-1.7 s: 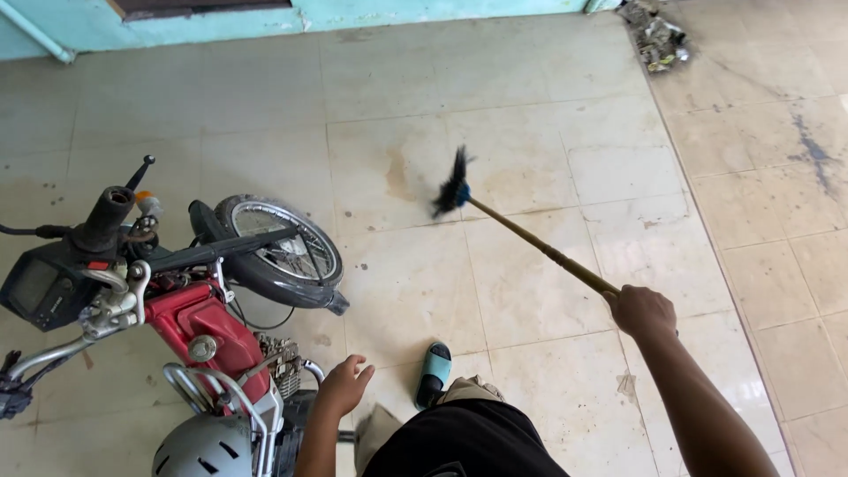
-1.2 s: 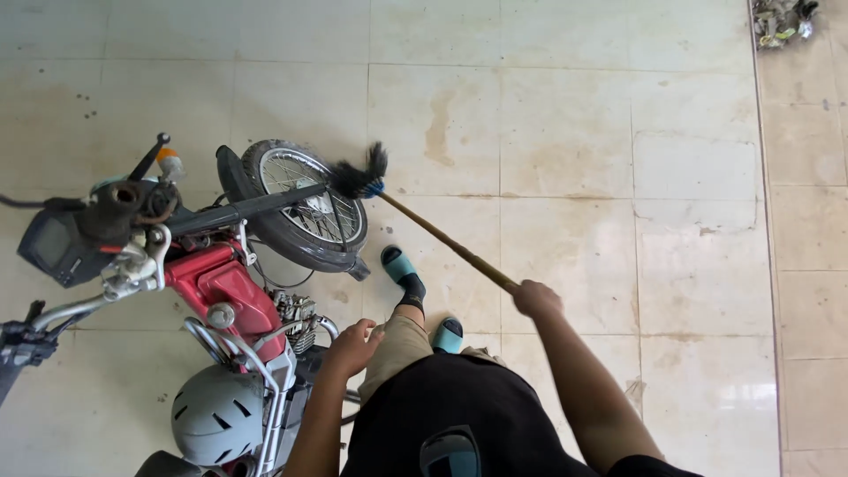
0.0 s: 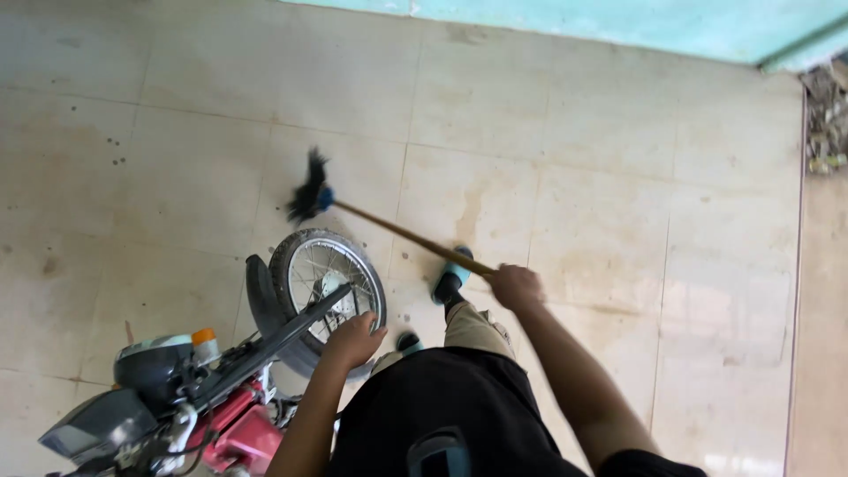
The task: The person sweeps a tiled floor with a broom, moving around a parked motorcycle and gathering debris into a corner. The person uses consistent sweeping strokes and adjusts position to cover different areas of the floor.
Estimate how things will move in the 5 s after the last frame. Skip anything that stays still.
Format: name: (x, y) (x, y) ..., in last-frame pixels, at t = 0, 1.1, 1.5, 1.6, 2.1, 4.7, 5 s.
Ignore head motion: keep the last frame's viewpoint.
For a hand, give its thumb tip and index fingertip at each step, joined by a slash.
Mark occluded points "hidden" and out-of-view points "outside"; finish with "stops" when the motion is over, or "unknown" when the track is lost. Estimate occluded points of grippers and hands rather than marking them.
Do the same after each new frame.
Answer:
wooden-handled broom with black bristles: (398, 232) (547, 90) (321, 35) (302, 27) (496, 55) hidden (532, 23)
left hand: (387, 330)/(379, 323) (378, 135)/(372, 139) (300, 69)/(298, 75) (287, 67)/(286, 75) (277, 52)/(276, 64) outside outside
right hand: (488, 280)/(503, 287) (626, 144)/(649, 180) (403, 58)/(426, 81) (382, 47)/(408, 70) (550, 83)/(567, 119) unknown

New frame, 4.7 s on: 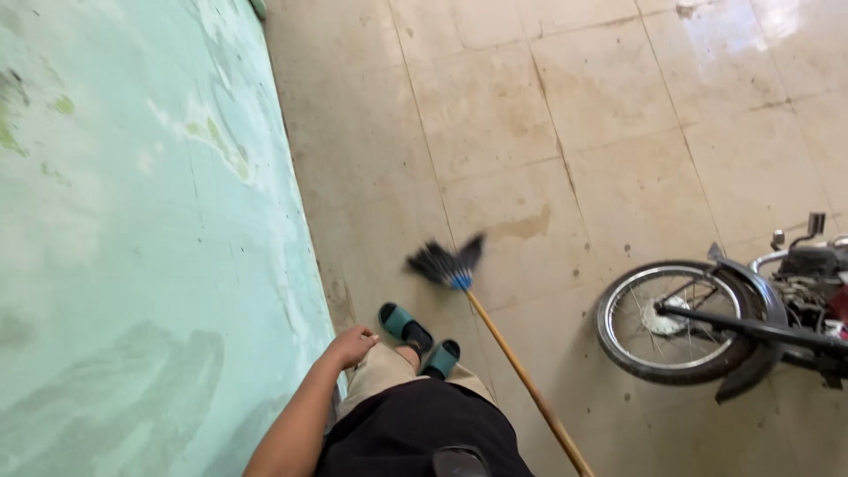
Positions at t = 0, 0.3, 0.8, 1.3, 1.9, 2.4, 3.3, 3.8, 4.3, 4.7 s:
wooden-handled broom with black bristles: hidden (434, 232) (424, 277) (530, 381) (533, 376) (455, 283) (386, 205) (336, 86) (451, 142) (539, 244)
left hand: (379, 338)/(372, 336) (376, 389)/(367, 387) (471, 382)/(458, 346) (537, 390)/(541, 376) (522, 362)/(508, 362) (428, 241)/(422, 255) (320, 103)/(319, 132) (308, 62)/(290, 87) (370, 52)/(358, 99) (496, 163)/(487, 193)

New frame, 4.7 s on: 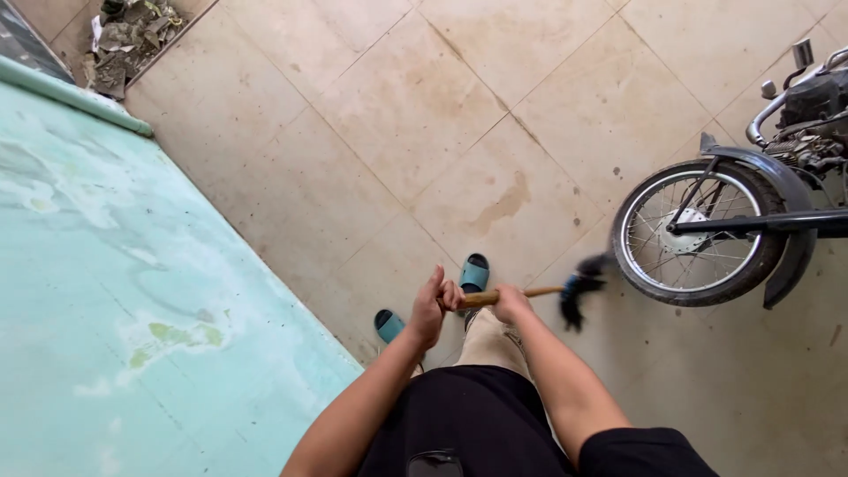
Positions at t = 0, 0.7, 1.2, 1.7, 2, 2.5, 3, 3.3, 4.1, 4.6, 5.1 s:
wooden-handled broom with black bristles: (519, 294) (441, 175) (559, 239) (394, 95) (352, 32) (576, 92) (558, 18) outside (743, 31) outside outside
left hand: (433, 266)/(439, 303) (451, 269)/(422, 306) (489, 218)/(484, 244) (388, 122)/(376, 148) (350, 123)/(308, 134) (493, 110)/(495, 108) (530, 4)/(517, 21) outside (700, 21)/(681, 34) outside outside
right hand: (489, 307)/(488, 297) (415, 226)/(415, 213) (523, 262)/(527, 248) (389, 154)/(383, 137) (358, 117)/(350, 111) (545, 139)/(538, 130) (523, 79)/(513, 66) (484, 18)/(465, 3) (666, 87)/(677, 68) outside outside

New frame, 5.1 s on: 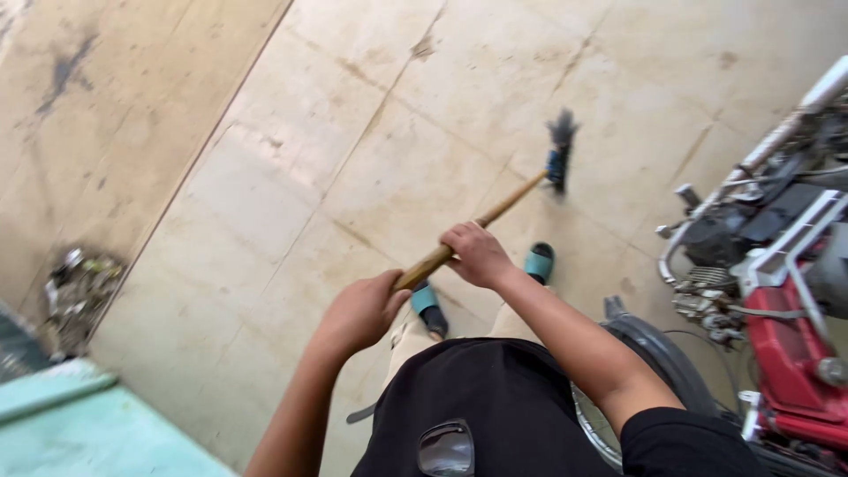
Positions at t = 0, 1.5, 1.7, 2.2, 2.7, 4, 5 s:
wooden-handled broom with black bristles: (490, 216) (610, 86) (700, 72) (575, 11) outside outside outside
left hand: (410, 294)/(405, 276) (584, 166)/(569, 171) (633, 125)/(613, 135) (536, 25)/(520, 43) outside/(487, 15) outside outside
right hand: (447, 262)/(444, 243) (574, 158)/(572, 148) (639, 138)/(635, 126) (538, 79)/(535, 64) (458, 50)/(446, 32) outside outside

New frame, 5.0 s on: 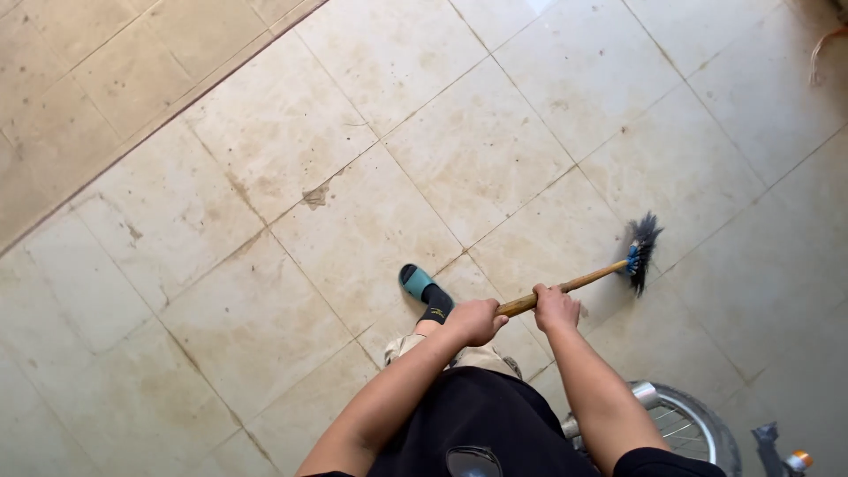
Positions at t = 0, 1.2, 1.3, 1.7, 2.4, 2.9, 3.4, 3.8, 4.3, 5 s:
wooden-handled broom with black bristles: (574, 285) (423, 171) (482, 152) (559, 137) (357, 50) outside outside outside outside outside
left hand: (505, 319)/(496, 312) (353, 272)/(352, 265) (406, 233)/(402, 225) (508, 167)/(495, 176) (417, 91)/(395, 113) outside/(461, 1) outside outside outside outside
right hand: (532, 310)/(532, 293) (397, 242)/(395, 226) (446, 218)/(442, 202) (521, 179)/(517, 169) (383, 124)/(365, 114) (513, 28)/(509, 17) (612, 22)/(603, 17) outside outside outside

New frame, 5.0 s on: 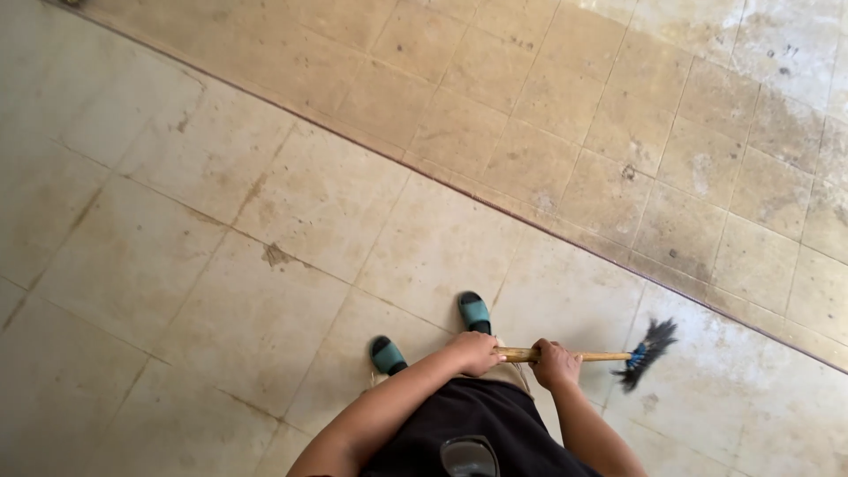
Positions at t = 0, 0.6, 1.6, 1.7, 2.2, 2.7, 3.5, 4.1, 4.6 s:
wooden-handled broom with black bristles: (584, 356) (537, 255) (531, 268) (544, 274) (407, 247) (243, 212) (301, 258) (207, 216) (402, 209)
left hand: (504, 359)/(495, 352) (496, 288)/(485, 297) (440, 294)/(457, 315) (457, 275)/(470, 300) (344, 241)/(355, 274) (266, 246)/(250, 286) (214, 249)/(226, 278) (207, 270)/(198, 312) (294, 198)/(303, 226)
right hand: (530, 365)/(531, 352) (496, 293)/(495, 280) (493, 305)/(487, 289) (504, 304)/(499, 290) (385, 282)/(387, 270) (273, 263)/(268, 248) (299, 294)/(300, 281) (237, 272)/(237, 257) (379, 241)/(385, 232)

